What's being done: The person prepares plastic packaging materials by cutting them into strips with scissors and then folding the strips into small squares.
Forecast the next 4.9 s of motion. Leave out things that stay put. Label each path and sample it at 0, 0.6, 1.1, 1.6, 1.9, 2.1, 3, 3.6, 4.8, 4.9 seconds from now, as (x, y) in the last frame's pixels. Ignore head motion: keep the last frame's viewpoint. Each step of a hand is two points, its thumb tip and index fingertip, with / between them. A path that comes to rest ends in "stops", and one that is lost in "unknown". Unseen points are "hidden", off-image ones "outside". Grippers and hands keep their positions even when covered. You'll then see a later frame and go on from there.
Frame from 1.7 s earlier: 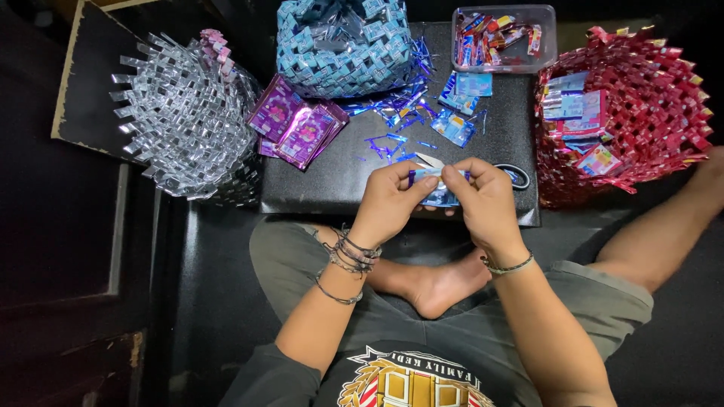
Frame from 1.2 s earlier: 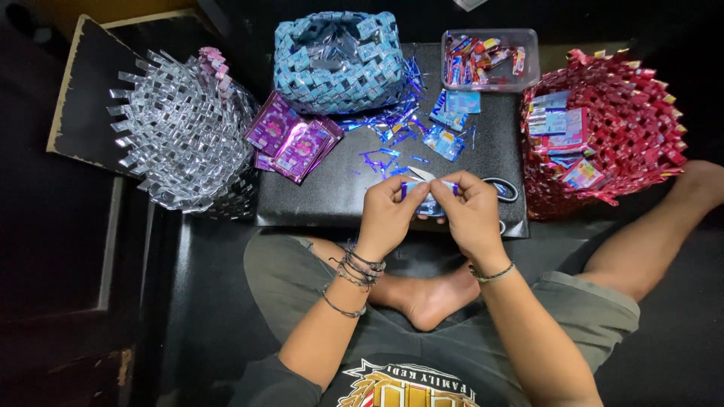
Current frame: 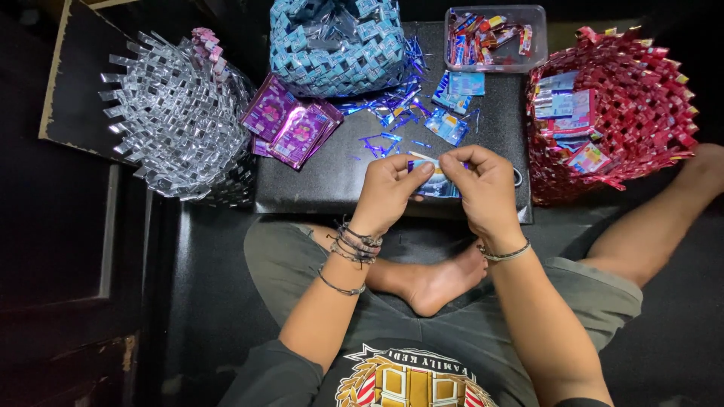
left hand: (428, 167)/(428, 170) (429, 164)/(429, 170) (434, 170)/(434, 168) (434, 173)/(432, 168) (430, 176)/(429, 171) (430, 175)/(428, 171) (433, 159)/(434, 162) (425, 164)/(431, 174) (411, 174)/(436, 157) (417, 180)/(434, 165)
right hand: (445, 157)/(445, 159) (441, 162)/(445, 157) (445, 163)/(450, 158) (462, 146)/(452, 157) (439, 170)/(440, 170) (443, 165)/(445, 172) (462, 153)/(450, 157) (443, 167)/(439, 170) (477, 168)/(468, 156) (474, 171)/(477, 153)

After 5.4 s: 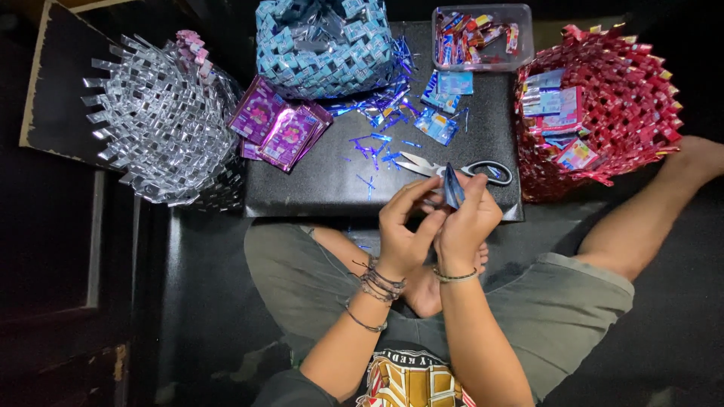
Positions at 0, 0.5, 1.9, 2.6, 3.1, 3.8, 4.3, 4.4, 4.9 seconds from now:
scissors with black and grey handles: (462, 173) (462, 173) (455, 207) (441, 227) (443, 228) (446, 229) (452, 231) stops
blue plastic sachet: (451, 187) (424, 177) (388, 149) (404, 160) (407, 161) (413, 166) (420, 173) (425, 177) (428, 180)
left hand: (448, 210)/(438, 177) (413, 186)/(422, 204) (373, 153)/(391, 176) (390, 157)/(392, 200) (393, 160)/(396, 202) (402, 174)/(399, 203) (398, 161)/(405, 176) (403, 164)/(408, 175) (406, 171)/(412, 177)
right hand: (486, 177)/(453, 173) (430, 208)/(429, 197) (453, 239)/(463, 203) (439, 250)/(439, 220) (440, 250)/(441, 223) (440, 250)/(442, 222) (446, 252)/(450, 225) stops

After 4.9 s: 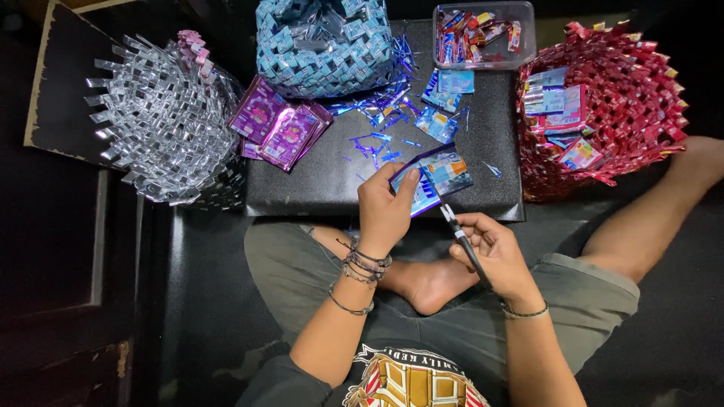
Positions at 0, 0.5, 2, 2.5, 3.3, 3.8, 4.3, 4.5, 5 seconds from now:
scissors with black and grey handles: (456, 228) (453, 227) (452, 219) (437, 195) (435, 173) (443, 171) stops
blue plastic sachet: (431, 180) (431, 181) (435, 179) (415, 166) (386, 166) (418, 188) stops
left hand: (409, 171)/(415, 177) (409, 174)/(414, 181) (418, 164)/(422, 169) (402, 149)/(403, 151) (379, 164)/(376, 168) (409, 176)/(406, 203) (409, 184)/(402, 207) (406, 181)/(400, 207) (404, 180)/(397, 206)
right hand: (452, 247)/(453, 222) (449, 247)/(451, 224) (443, 232)/(447, 211) (429, 211)/(438, 191) (435, 197)/(443, 174) (420, 185)/(425, 191) (416, 186)/(427, 172) (413, 187)/(429, 174) (425, 184)/(426, 193)

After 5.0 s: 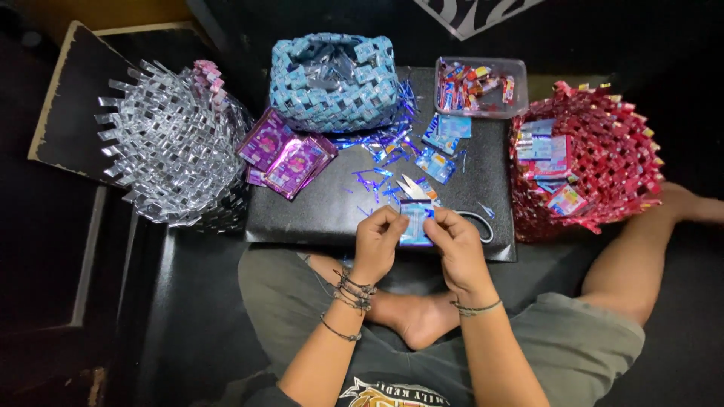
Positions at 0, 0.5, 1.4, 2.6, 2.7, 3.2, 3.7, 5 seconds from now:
scissors with black and grey handles: (443, 207) (443, 207) (443, 207) (475, 243) (470, 252) (464, 253) stops
blue plastic sachet: (416, 224) (424, 214) (397, 227) (408, 237) (408, 237) (407, 240) (408, 241) (418, 247)
left hand: (406, 214)/(398, 239) (406, 202)/(405, 227) (407, 208)/(412, 245) (416, 238)/(425, 242) (416, 239)/(423, 244) (417, 242)/(425, 245) (417, 244)/(425, 247) (426, 250)/(433, 256)
right hand: (426, 220)/(427, 228) (425, 230)/(416, 226) (396, 264)/(393, 251) (480, 283)/(473, 232) (479, 290)/(468, 242) (476, 292)/(465, 249) (477, 294)/(465, 249) (476, 288)/(463, 252)

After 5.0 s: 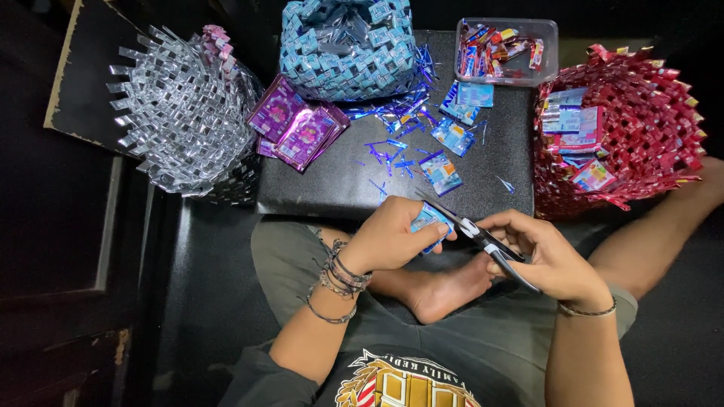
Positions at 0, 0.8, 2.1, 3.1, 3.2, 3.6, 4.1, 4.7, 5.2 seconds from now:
scissors with black and grey handles: (481, 236) (479, 237) (471, 181) (471, 181) (471, 181) (470, 182) (483, 184) (506, 240) (501, 245)
blue plastic sachet: (432, 226) (432, 233) (429, 201) (428, 202) (424, 202) (428, 217) (432, 223) (435, 226) (438, 230)
left hand: (440, 229)/(447, 235) (439, 238)/(445, 245) (411, 205)/(425, 211) (428, 209)/(449, 181) (432, 192)/(452, 183) (439, 217)/(457, 211) (440, 230)/(460, 225) (434, 224)/(457, 230) (437, 230)/(455, 237)
right hand: (490, 269)/(478, 232) (492, 270)/(479, 235) (462, 204)/(452, 190) (439, 226)/(434, 223) (431, 235)/(425, 224) (486, 218)/(491, 187) (496, 220)/(501, 177) (513, 275)/(496, 227) (516, 283)/(492, 238)

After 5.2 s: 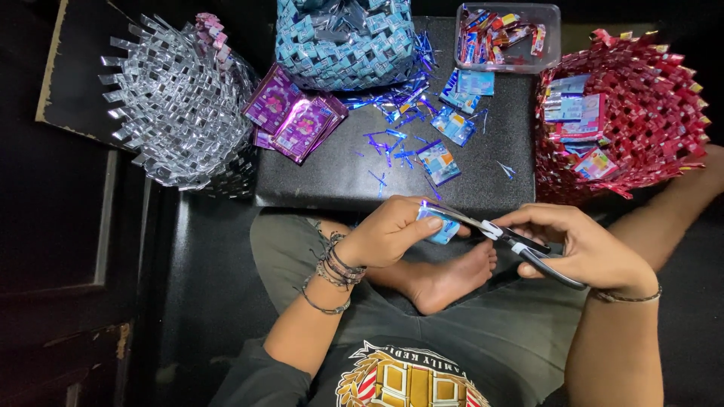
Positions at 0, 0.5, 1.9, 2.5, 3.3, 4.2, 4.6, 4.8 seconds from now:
scissors with black and grey handles: (503, 237) (503, 238) (499, 238) (499, 235) (493, 233) (471, 166) stops
blue plastic sachet: (439, 223) (439, 224) (447, 235) (440, 229) (442, 229) (425, 189) (425, 192) (432, 182)
left hand: (438, 223)/(457, 230) (437, 227)/(457, 234) (449, 236)/(462, 246) (441, 235)/(453, 244) (443, 235)/(454, 246) (440, 217)/(446, 162) (420, 212)/(428, 202) (409, 197)/(408, 180)
right hand: (519, 276)/(495, 230) (520, 275)/(497, 233) (513, 273)/(492, 235) (511, 269)/(489, 233) (503, 256)/(486, 231) (452, 207)/(448, 189) (438, 200)/(435, 216) (446, 187)/(438, 204)

